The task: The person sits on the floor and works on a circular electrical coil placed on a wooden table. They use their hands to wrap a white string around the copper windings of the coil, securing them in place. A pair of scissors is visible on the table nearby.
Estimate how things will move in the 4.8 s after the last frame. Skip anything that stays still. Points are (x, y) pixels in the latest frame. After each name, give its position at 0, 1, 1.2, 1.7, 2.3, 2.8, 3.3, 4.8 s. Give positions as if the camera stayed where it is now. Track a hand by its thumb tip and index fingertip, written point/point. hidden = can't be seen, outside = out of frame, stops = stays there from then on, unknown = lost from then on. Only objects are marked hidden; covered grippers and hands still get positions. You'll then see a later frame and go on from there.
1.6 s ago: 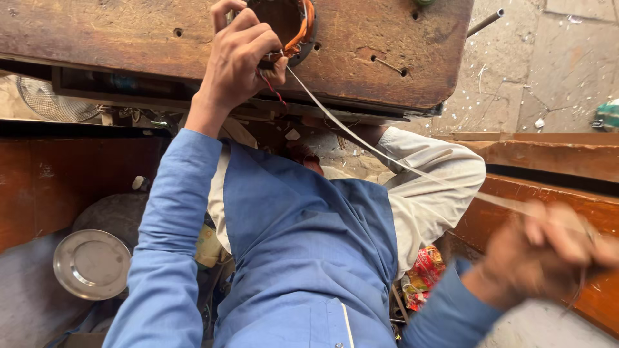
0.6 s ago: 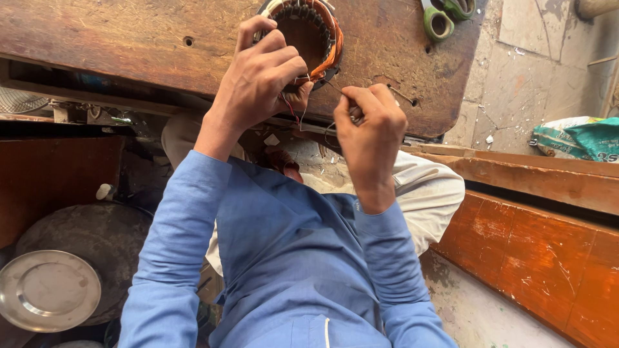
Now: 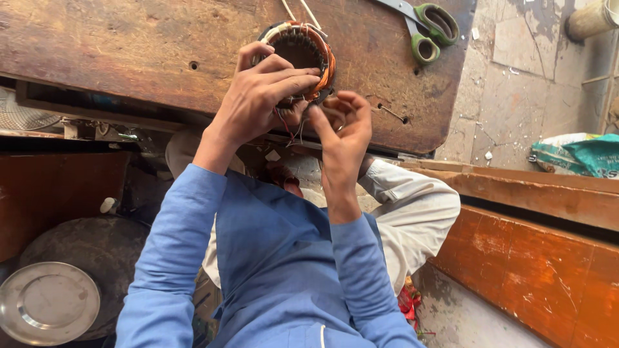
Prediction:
white binding string: (309, 121) (365, 115) (337, 101) (345, 104) (325, 141) (303, 112) (335, 90) (315, 91)
left hand: (304, 109)/(318, 76) (307, 106)/(305, 38) (306, 109)/(291, 24) (304, 101)/(297, 88) (295, 97)/(282, 89) (294, 98)/(287, 88) (299, 101)/(293, 88) (303, 101)/(292, 97)
right hand: (314, 108)/(340, 90) (360, 93)/(328, 66) (306, 75)/(331, 15) (379, 124)/(387, 127) (375, 200)/(385, 188) (288, 123)/(289, 154) (322, 85)/(318, 74) (319, 93)/(326, 118)

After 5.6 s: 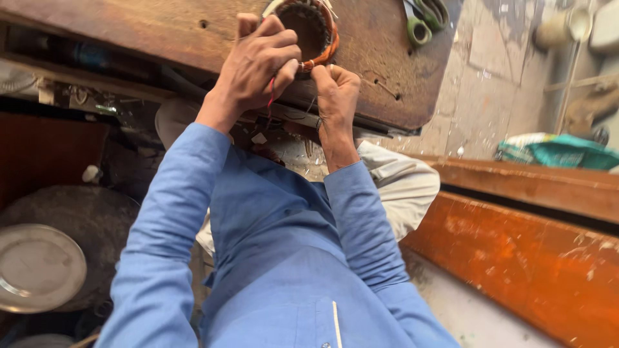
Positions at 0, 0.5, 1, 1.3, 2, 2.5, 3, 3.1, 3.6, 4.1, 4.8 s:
circular copper-wound stator coil: (302, 33) (298, 33) (310, 44) (305, 49) (308, 44) (311, 40) (305, 35) (306, 38) (309, 43) (309, 37) (311, 30)
white binding string: (312, 68) (312, 69) (320, 69) (321, 62) (322, 67) (324, 84) (349, 116) (345, 117) (364, 146) (373, 142) (360, 130)
right hand: (317, 60)/(326, 83) (310, 65)/(321, 93) (320, 67)/(334, 90) (316, 64)/(324, 88) (323, 70)/(331, 93) (340, 85)/(321, 96) (372, 161)/(359, 165) (371, 162)/(368, 163) (435, 222)/(433, 220) (450, 203)/(455, 201) (388, 106)/(395, 100)

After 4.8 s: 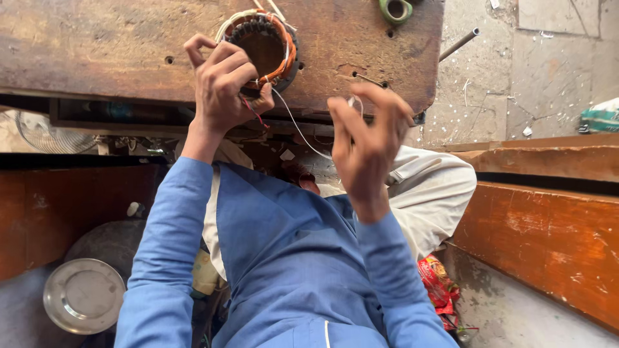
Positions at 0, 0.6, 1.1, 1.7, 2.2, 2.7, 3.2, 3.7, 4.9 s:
circular copper-wound stator coil: (258, 52) (251, 47) (249, 46) (247, 48) (244, 55) (254, 48) (257, 50) (253, 47) (254, 43)
white binding string: (308, 143) (286, 117) (282, 109) (301, 109) (294, 73) (322, 77) (333, 129) (275, 95) (274, 110)
left hand: (265, 83)/(254, 82) (264, 80)/(269, 62) (269, 81)/(269, 54) (268, 89)/(268, 38) (275, 99)/(259, 31) (272, 87)/(268, 68) (256, 93)/(253, 82) (254, 83)/(252, 73) (250, 77)/(252, 72)
right hand: (334, 112)/(337, 105) (317, 87)/(307, 76) (277, 79)/(287, 64) (293, 113)/(296, 97) (271, 66)/(270, 22) (347, 82)/(355, 88) (382, 178)/(380, 179) (270, 107)/(288, 79) (276, 2)/(278, 7)

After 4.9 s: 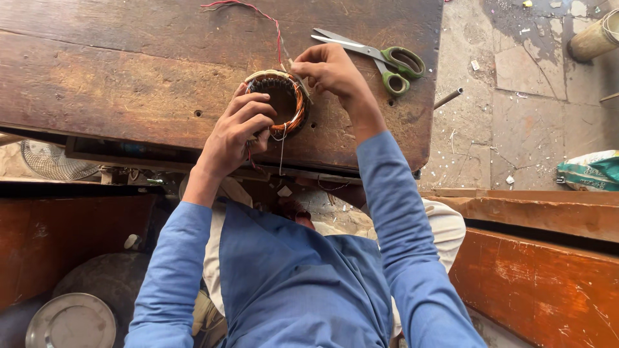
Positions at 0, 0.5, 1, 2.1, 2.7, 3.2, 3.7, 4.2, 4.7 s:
white binding string: (281, 155) (281, 155) (281, 155) (281, 155) (308, 147) (309, 138) (307, 127) (307, 128) (300, 134)
left hand: (267, 131)/(270, 127) (269, 129)/(272, 126) (266, 131)/(270, 126) (268, 135)/(269, 127) (271, 140)/(273, 130) (274, 135)/(277, 126) (279, 137)/(278, 130) (288, 138)/(278, 128) (274, 127)/(277, 129)
right hand: (294, 67)/(296, 70) (312, 53)/(313, 56) (319, 61)/(320, 60) (286, 146)/(301, 139) (304, 152)/(301, 145) (291, 140)/(293, 121) (305, 127)/(311, 144) (305, 130)/(308, 150) (303, 131)/(311, 153)

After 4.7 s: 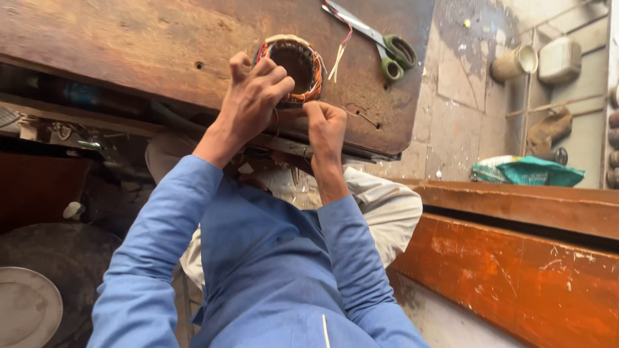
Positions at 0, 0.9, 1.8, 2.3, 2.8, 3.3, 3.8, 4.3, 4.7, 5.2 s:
circular copper-wound stator coil: (291, 71) (293, 74) (292, 90) (293, 87) (295, 85) (298, 70) (295, 68) (289, 67) (290, 63) (293, 62)
white binding string: (305, 101) (309, 102) (304, 103) (306, 105) (308, 108) (324, 111) (324, 137) stops
left hand: (285, 87)/(288, 91) (290, 93)/(286, 94) (295, 101)/(281, 98) unknown
right hand: (309, 97)/(316, 120) (314, 96)/(319, 122) (315, 95)/(314, 112) (321, 106)/(330, 128) (313, 104)/(316, 120) (313, 117)/(313, 124) (352, 81)/(348, 81) (324, 67)/(323, 55) (322, 81)/(308, 73) (327, 75)/(329, 67)

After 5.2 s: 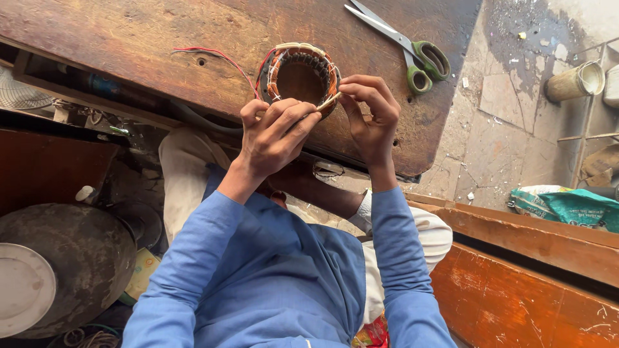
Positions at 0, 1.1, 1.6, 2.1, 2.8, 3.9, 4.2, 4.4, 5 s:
left hand: (311, 121)/(317, 113) (311, 118)/(295, 112) (308, 117)/(264, 106) (309, 117)/(294, 108) (312, 122)/(320, 116) (316, 121)/(323, 116) (306, 120)/(309, 116) (305, 121)/(307, 122) (309, 115)/(311, 115)
right hand: (338, 95)/(340, 87) (335, 96)/(332, 88) (334, 95)/(331, 89) (333, 96)/(330, 90) (338, 95)/(337, 80) (372, 83)/(376, 72) (367, 92)/(373, 81) (361, 93)/(372, 73) (342, 108)/(375, 58)

